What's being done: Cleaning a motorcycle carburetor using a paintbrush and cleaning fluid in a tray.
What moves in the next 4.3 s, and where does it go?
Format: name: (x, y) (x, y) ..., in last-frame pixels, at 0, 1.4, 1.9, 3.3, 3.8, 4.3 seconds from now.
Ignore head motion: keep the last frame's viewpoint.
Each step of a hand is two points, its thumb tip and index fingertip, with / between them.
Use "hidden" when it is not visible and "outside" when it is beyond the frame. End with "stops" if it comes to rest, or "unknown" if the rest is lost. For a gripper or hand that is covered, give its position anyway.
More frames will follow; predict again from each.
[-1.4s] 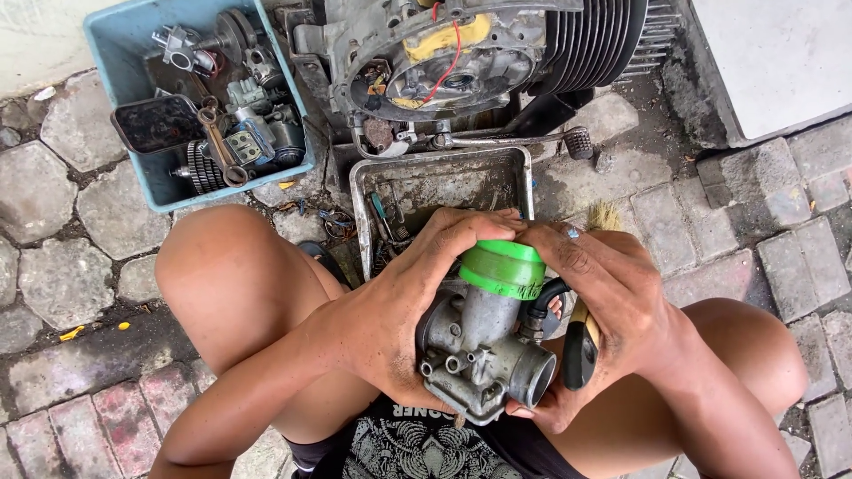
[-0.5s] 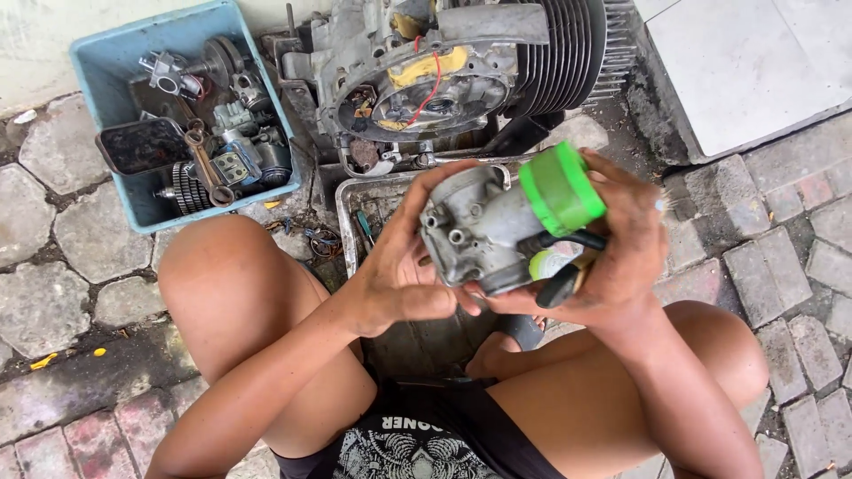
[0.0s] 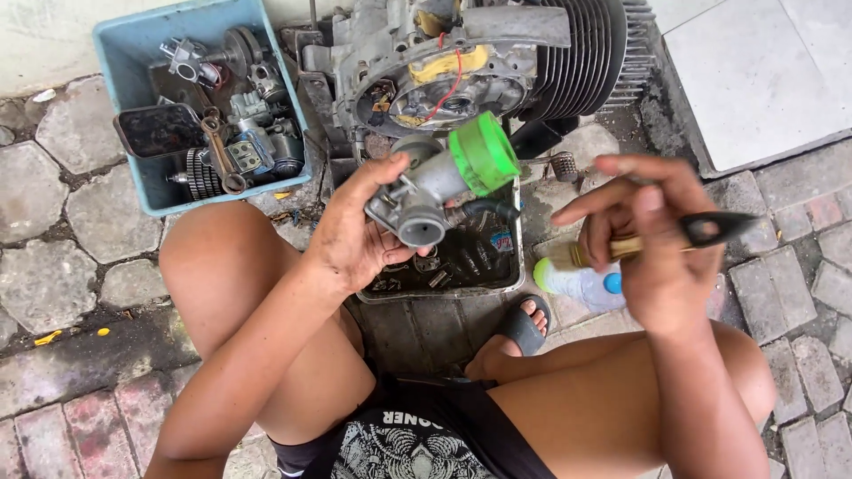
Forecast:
silver metal carburetor: (419, 197) (417, 215) (411, 219) (401, 199) (392, 190) (382, 168)
green plastic adapter ring: (483, 153) (473, 168) (481, 213) (449, 169) (438, 149) (416, 116)
wooden paintbrush with black tip: (639, 245) (600, 271) (612, 267) (596, 231) (600, 180) (564, 173)
left hand: (402, 165)/(411, 170) (444, 233)/(407, 207) (417, 218)/(410, 206) (373, 169)/(390, 173) (371, 160)/(382, 176) (356, 148)/(377, 163)
right hand: (646, 199)/(600, 177) (588, 267)/(578, 246) (605, 266)/(598, 243) (571, 230)/(558, 216) (579, 178)/(570, 165) (553, 173)/(548, 151)

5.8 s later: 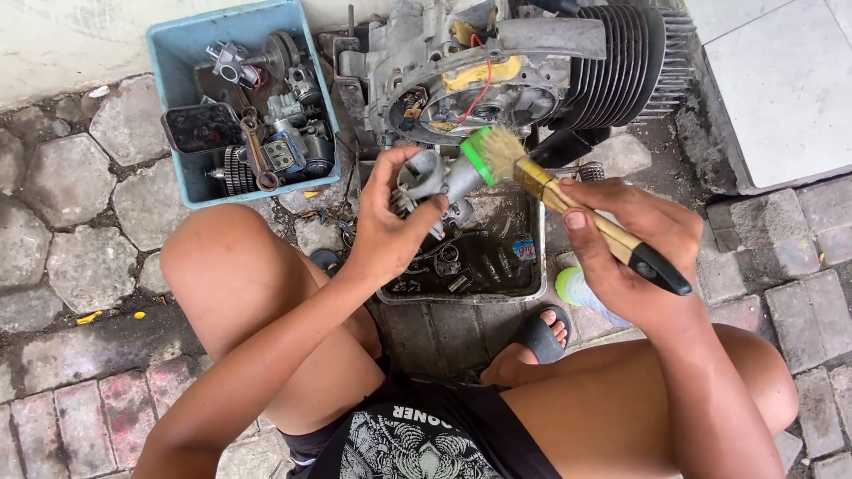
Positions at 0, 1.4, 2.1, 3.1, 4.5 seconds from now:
silver metal carburetor: (429, 189) (453, 230) (437, 243) (423, 178) (462, 206)
green plastic adapter ring: (482, 154) (513, 221) (506, 233) (537, 193) (523, 210)
wooden paintbrush with black tip: (583, 213) (552, 232) (560, 230) (554, 233) (561, 216)
left hand: (443, 200)/(428, 161) (453, 219)/(464, 192) (430, 231)/(454, 197) (402, 170)/(429, 152) (480, 237)/(445, 189)
right hand: (574, 215)/(568, 195) (494, 254)/(505, 192) (511, 249)/(494, 206) (550, 181)/(522, 147) (537, 184)/(508, 178)

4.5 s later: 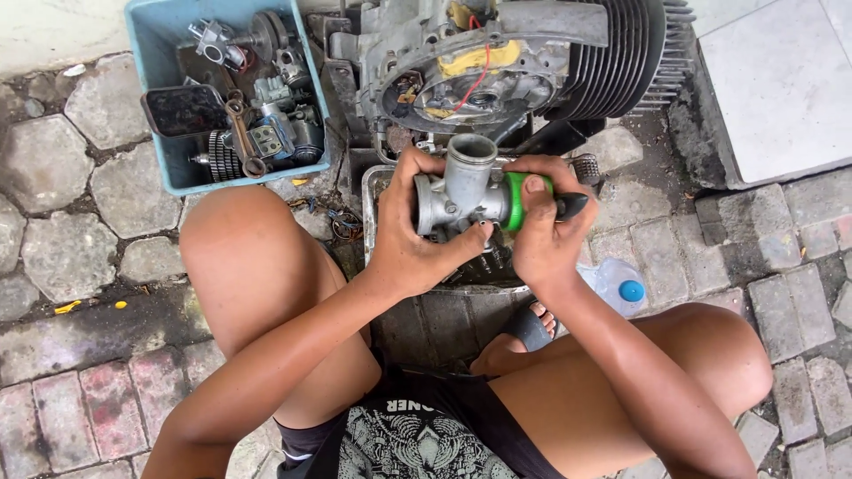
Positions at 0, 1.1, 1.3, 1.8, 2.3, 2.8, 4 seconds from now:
silver metal carburetor: (461, 196) (467, 222) (464, 212) (428, 161) (422, 188) (424, 193) (441, 191)
green plastic adapter ring: (523, 201) (523, 228) (521, 221) (474, 140) (449, 223) (447, 225) (492, 232)
wooden paintbrush with black tip: (562, 208) (563, 232) (560, 225) (651, 201) (670, 247) (598, 292) (593, 222)
left hand: (479, 229)/(443, 178) (482, 254)/(444, 214) (483, 240)/(458, 197) (424, 143)/(430, 146) (394, 192)/(380, 216) (400, 192)/(407, 202) (457, 223)/(440, 185)
right hand: (538, 175)/(508, 168) (550, 206)/(510, 195) (539, 205)/(510, 190) (661, 130)/(629, 140) (706, 261)/(658, 243) (571, 305)/(557, 290) (580, 201)/(562, 196)

